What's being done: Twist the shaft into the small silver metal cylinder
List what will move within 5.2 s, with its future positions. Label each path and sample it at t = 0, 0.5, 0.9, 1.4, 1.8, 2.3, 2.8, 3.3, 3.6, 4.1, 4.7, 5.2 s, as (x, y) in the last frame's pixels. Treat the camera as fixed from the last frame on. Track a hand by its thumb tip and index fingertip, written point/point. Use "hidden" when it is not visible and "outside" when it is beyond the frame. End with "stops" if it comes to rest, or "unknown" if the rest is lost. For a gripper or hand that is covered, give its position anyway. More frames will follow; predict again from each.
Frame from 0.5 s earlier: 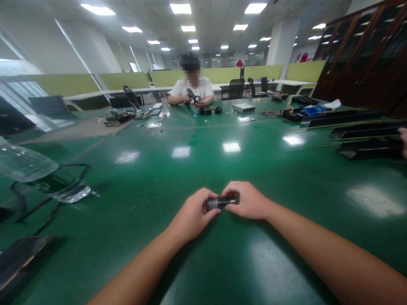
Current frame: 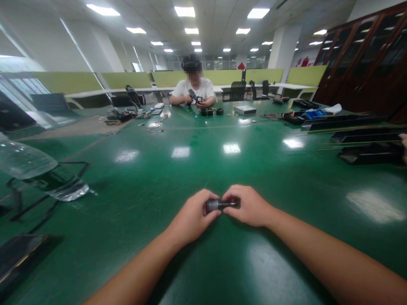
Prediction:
small dark shaft piece: (231, 203) (230, 202) (233, 203) (237, 203) (240, 201) (244, 200) (247, 198) (245, 198) (242, 199) (232, 202) stops
left hand: (218, 211)/(219, 203) (219, 210)/(220, 202) (219, 210)/(220, 201) (218, 210)/(220, 202) (218, 210)/(219, 201) (219, 211)/(219, 201) (218, 208)/(221, 200) (218, 210)/(220, 200) (218, 209)/(220, 200) (220, 210)/(223, 195) (221, 209)/(221, 200) (222, 207)/(221, 201)
right hand: (227, 210)/(223, 205) (225, 208)/(222, 205) (227, 209)/(224, 205) (229, 208)/(229, 205) (232, 208)/(232, 205) (238, 208)/(237, 205) (245, 202)/(246, 200) (243, 203)/(244, 201) (236, 206)/(236, 204) (227, 208)/(225, 206) (228, 206)/(223, 202) (225, 207)/(222, 204)

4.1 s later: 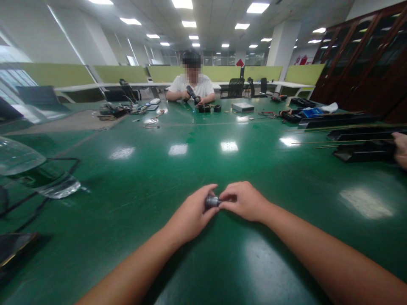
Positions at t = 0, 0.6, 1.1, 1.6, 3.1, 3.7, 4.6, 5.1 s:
small dark shaft piece: (228, 199) (228, 198) (227, 199) (228, 199) (236, 197) (240, 196) (240, 195) (229, 199)
right hand: (222, 205)/(221, 203) (224, 203)/(219, 199) (221, 204)/(218, 201) (223, 203)/(219, 202) (230, 204)/(227, 202) (235, 203)/(233, 200) (234, 203)/(232, 199) (222, 207)/(217, 200)

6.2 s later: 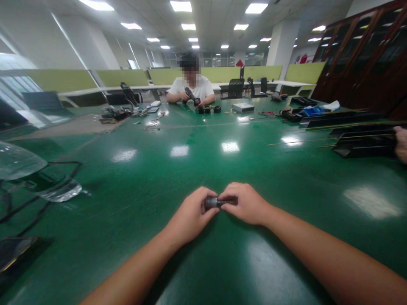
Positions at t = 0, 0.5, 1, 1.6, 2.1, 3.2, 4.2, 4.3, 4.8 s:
small dark shaft piece: (228, 202) (230, 201) (233, 200) (238, 197) (244, 193) (226, 199) (228, 200) (228, 200) (232, 200)
right hand: (223, 207)/(219, 204) (225, 206)/(221, 204) (227, 207)/(225, 204) (233, 204)/(230, 202) (242, 199)/(239, 196) (220, 205)/(218, 203) (224, 205)/(219, 203) (224, 205)/(219, 203) (226, 207)/(224, 204)

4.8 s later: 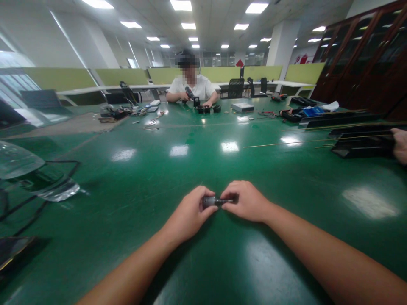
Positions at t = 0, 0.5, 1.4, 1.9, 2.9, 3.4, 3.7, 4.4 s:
small dark shaft piece: (230, 200) (233, 199) (242, 196) (234, 199) (227, 200) (231, 201) (232, 201) (236, 201)
right hand: (224, 207)/(222, 204) (226, 205)/(225, 203) (240, 201)/(237, 199) (226, 205)/(224, 203) (221, 206)/(218, 204) (224, 207)/(220, 205) (226, 207)/(222, 206) (231, 207)/(227, 205)

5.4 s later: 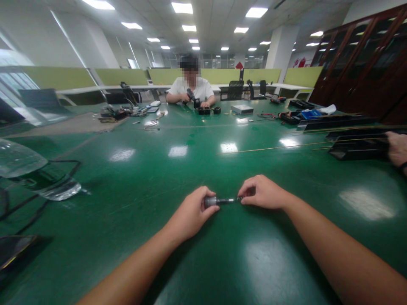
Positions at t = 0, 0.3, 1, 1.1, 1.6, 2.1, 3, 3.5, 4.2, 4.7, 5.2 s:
small dark shaft piece: (243, 197) (233, 198) (228, 198) (229, 199) (232, 199) (236, 198) (243, 198) (243, 198) (228, 200) stops
right hand: (243, 202)/(239, 199) (228, 204)/(223, 202) (223, 204)/(219, 202) (223, 204)/(220, 202) (227, 204)/(223, 203) (231, 204)/(228, 203) (243, 204)/(239, 201) (244, 204)/(240, 201) (225, 204)/(221, 202) stops

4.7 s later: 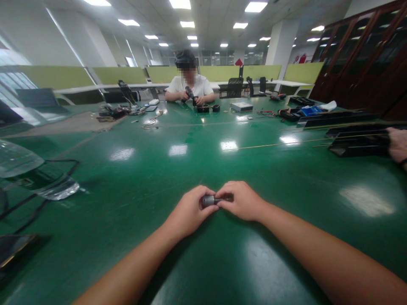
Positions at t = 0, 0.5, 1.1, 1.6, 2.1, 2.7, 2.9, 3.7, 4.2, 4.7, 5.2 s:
small dark shaft piece: (223, 198) (225, 199) (230, 198) (235, 197) (240, 195) (229, 197) (223, 198) (224, 198) (225, 197) (228, 198) (229, 197)
left hand: (216, 207)/(215, 200) (216, 207)/(215, 200) (215, 207)/(215, 198) (215, 207)/(215, 197) (215, 207)/(215, 198) (216, 208)/(216, 196) (215, 209)/(216, 190) (216, 206)/(216, 198) stops
right hand: (219, 204)/(215, 202) (221, 204)/(217, 202) (225, 204)/(221, 201) (230, 203)/(226, 201) (239, 201)/(235, 198) (224, 204)/(221, 200) (218, 204)/(215, 201) (220, 202)/(216, 200) (220, 202)/(217, 201) (222, 203)/(219, 201) (223, 203)/(221, 200)

